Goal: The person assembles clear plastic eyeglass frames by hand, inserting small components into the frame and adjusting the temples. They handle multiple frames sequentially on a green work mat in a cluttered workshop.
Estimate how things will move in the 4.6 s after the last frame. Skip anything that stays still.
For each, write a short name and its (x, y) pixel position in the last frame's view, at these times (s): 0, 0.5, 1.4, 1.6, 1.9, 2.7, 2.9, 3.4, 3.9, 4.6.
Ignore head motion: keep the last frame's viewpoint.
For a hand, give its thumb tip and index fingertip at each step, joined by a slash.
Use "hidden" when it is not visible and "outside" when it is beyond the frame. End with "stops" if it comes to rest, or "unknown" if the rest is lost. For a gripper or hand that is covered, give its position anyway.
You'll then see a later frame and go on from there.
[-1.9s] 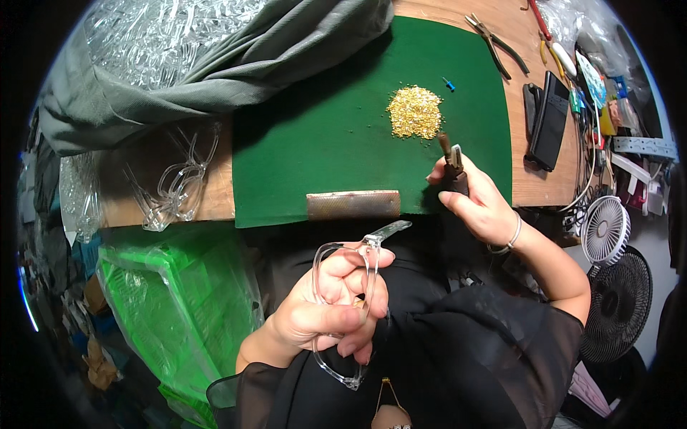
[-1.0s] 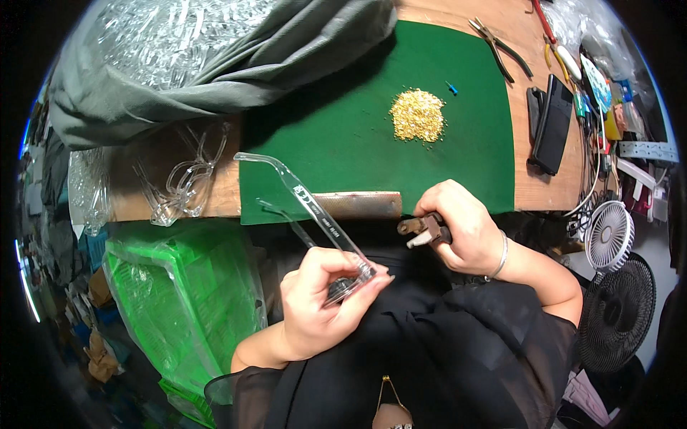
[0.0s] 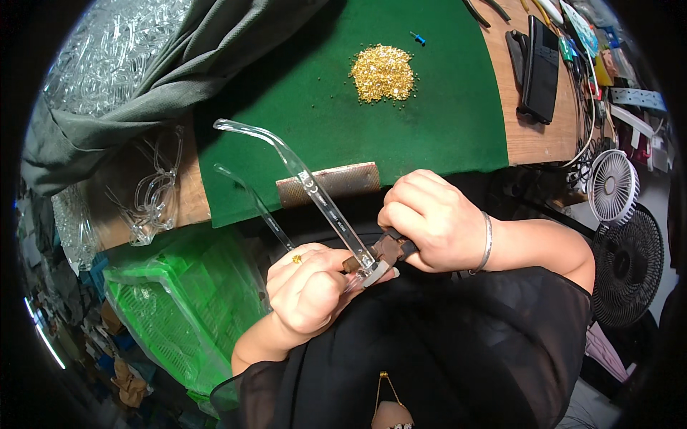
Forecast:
clear plastic eyeglass frame: (327, 234) (325, 229) (290, 193) (280, 196) (302, 188) (350, 219) (348, 222) (349, 226) (351, 229) (352, 233)
brown pliers with white jaw pad: (389, 249) (398, 224) (418, 100) (419, 105) (412, 101) (474, 260) (483, 262) (480, 240) (485, 257) (483, 254)
left hand: (390, 272)/(345, 281) (381, 263)/(331, 272) (322, 283)/(300, 199) (331, 264)/(296, 205) (372, 250)/(321, 169) (406, 263)/(378, 190) (405, 265)/(382, 192) (406, 272)/(384, 201) (407, 277)/(387, 206) (407, 279)/(388, 207)
right hand: (403, 236)/(395, 224) (411, 221)/(393, 197) (424, 116)/(426, 101) (415, 114)/(422, 103) (409, 113)/(422, 106) (408, 254)/(408, 233) (411, 256)/(402, 236) (407, 254)/(404, 240) (413, 258)/(406, 245) (412, 265)/(404, 250)

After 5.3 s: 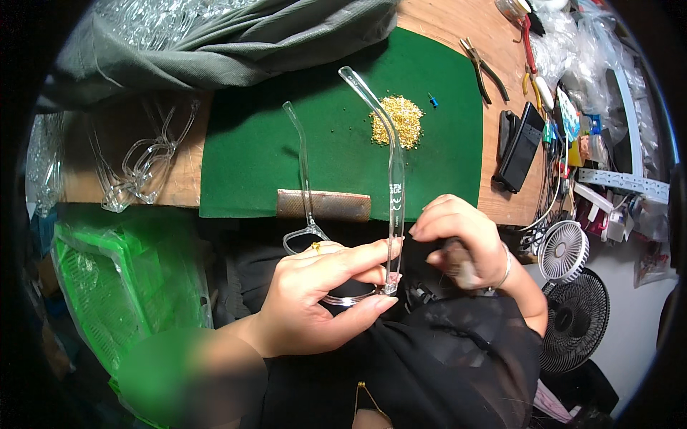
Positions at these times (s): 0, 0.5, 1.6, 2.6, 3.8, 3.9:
clear plastic eyeglass frame: (352, 247) (351, 254) (349, 246) (343, 243) (349, 226) (351, 227)
brown pliers with white jaw pad: (459, 261) (415, 274) (415, 276) (417, 251) (451, 183) (464, 200)
left hand: (380, 298)/(392, 241) (381, 309)/(399, 261) (381, 308)/(397, 276) (373, 292)/(387, 241) (391, 270)/(386, 198) (392, 270)/(387, 200)
right hand: (424, 260)/(421, 240) (415, 272)/(407, 254) (419, 260)/(411, 244) (417, 256)/(412, 232) (421, 194)/(425, 184) (424, 209)/(430, 198)

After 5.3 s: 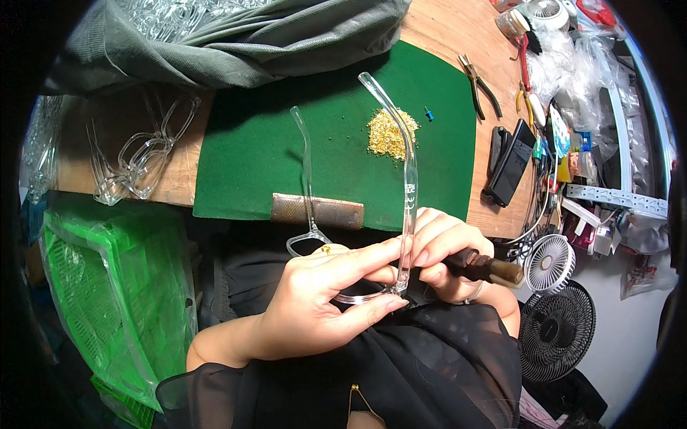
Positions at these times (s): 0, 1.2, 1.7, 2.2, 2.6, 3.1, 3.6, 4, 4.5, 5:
clear plastic eyeglass frame: (360, 249) (346, 249) (347, 251) (350, 252) (346, 251) (348, 253) (355, 252) (354, 253) (347, 252) (348, 249)
brown pliers with white jaw pad: (478, 266) (446, 246) (446, 242) (442, 233) (407, 273) (400, 275) (410, 272) (407, 275) stops
left hand: (393, 306)/(399, 239) (384, 291)/(394, 235) (390, 291)/(399, 231) (380, 300)/(387, 234) (364, 302)/(374, 234) (370, 297)/(376, 231) (378, 297)/(384, 230) (375, 301)/(383, 234) (369, 302)/(383, 241) (378, 308)/(393, 264)
right hand: (413, 276)/(420, 259) (394, 264)/(400, 259) (395, 262)/(401, 258) (404, 261)/(395, 254) (399, 300)/(394, 285) (391, 297)/(406, 284) (403, 303)/(392, 293) (400, 304)/(399, 291) (398, 288)/(414, 275) (411, 265)/(405, 244)

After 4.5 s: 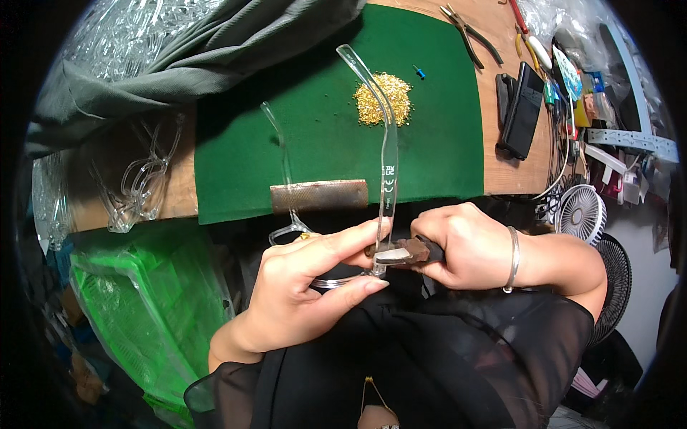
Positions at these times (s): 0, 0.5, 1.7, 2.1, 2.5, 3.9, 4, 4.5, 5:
clear plastic eyeglass frame: (341, 238) (341, 235) (345, 226) (339, 218) (335, 235) (256, 309) (225, 301) stops
brown pliers with white jaw pad: (413, 252) (415, 253) (414, 185) (422, 169) (436, 156) (465, 164) (467, 196) (461, 216) (456, 201)
left hand: (374, 288)/(378, 221) (384, 294)/(390, 246) (349, 283)/(355, 199) (292, 264)/(329, 225) (275, 254)/(311, 236) (153, 218)/(153, 218) (124, 244)/(122, 245) unknown
right hand: (411, 268)/(426, 251) (422, 240)/(408, 219) (408, 209)/(399, 189) (408, 186)/(405, 176) (413, 173)/(412, 166) (445, 175)/(428, 177) (458, 224)/(431, 229) (465, 252)/(431, 267) (461, 235)/(429, 251)

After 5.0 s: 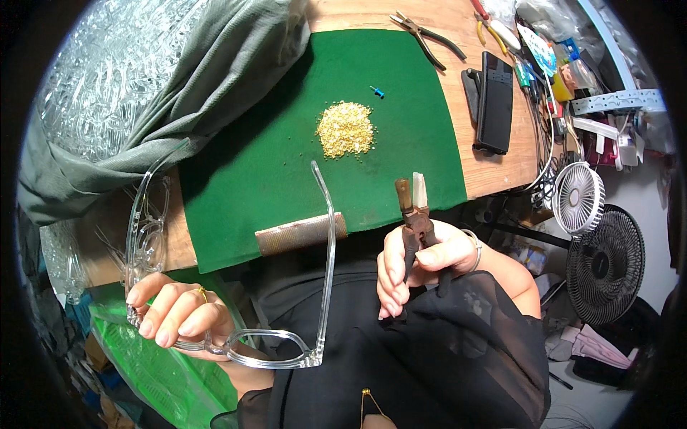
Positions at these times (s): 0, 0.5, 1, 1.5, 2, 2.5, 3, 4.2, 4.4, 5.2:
clear plastic eyeglass frame: (228, 343) (229, 337) (232, 334) (250, 359) (245, 363) (223, 272) (274, 272) (195, 306) (177, 272) (138, 252)
brown pliers with white jaw pad: (418, 225) (417, 219) (390, 222) (414, 175) (413, 177) (408, 169) (404, 189) (411, 170) (406, 159) (390, 189)
left hand: (134, 303)/(133, 305) (138, 295)/(137, 298) (142, 295)/(143, 302) (165, 305)/(183, 323) (160, 299)/(185, 316) (278, 302)/(264, 269) (330, 299)/(313, 268) (262, 301)/(232, 277) (218, 261)/(210, 245) (164, 230)/(161, 226)
right hand: (426, 258)/(397, 278) (418, 260)/(393, 271) (381, 254)/(364, 240) (386, 188)/(383, 180) (384, 193)/(381, 184) (383, 188)/(380, 177) (374, 206)/(370, 196) (384, 197)/(380, 176) (381, 173)/(383, 167) (375, 199)/(376, 185)

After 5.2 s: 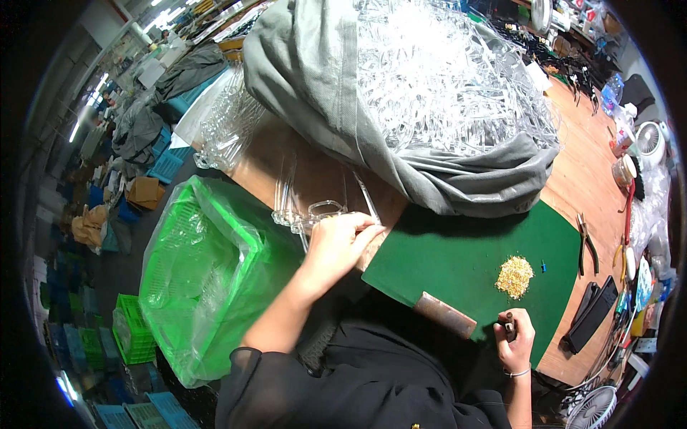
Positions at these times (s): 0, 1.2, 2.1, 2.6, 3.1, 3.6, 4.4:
clear plastic eyeglass frame: (341, 218) (357, 215) stops
clear plastic eyeglass frame: hidden hidden (461, 260) (462, 302) (476, 319) (472, 324) (468, 328)
brown pliers with white jaw pad: (510, 327) (528, 334) (512, 301) (516, 298) (523, 368) (522, 376) (526, 378)
left hand: (378, 229)/(374, 222) (392, 147)/(394, 134) (410, 297)/(431, 248) (474, 360)/(482, 293) (484, 378)/(498, 318) (476, 385)/(497, 325) (473, 394)/(498, 331)
right hand: (497, 327)/(505, 319) (515, 322)/(518, 323) (510, 307)/(518, 301) (507, 305)/(516, 304) (488, 357)/(501, 348) (486, 365)/(498, 355) (490, 373)/(496, 363)

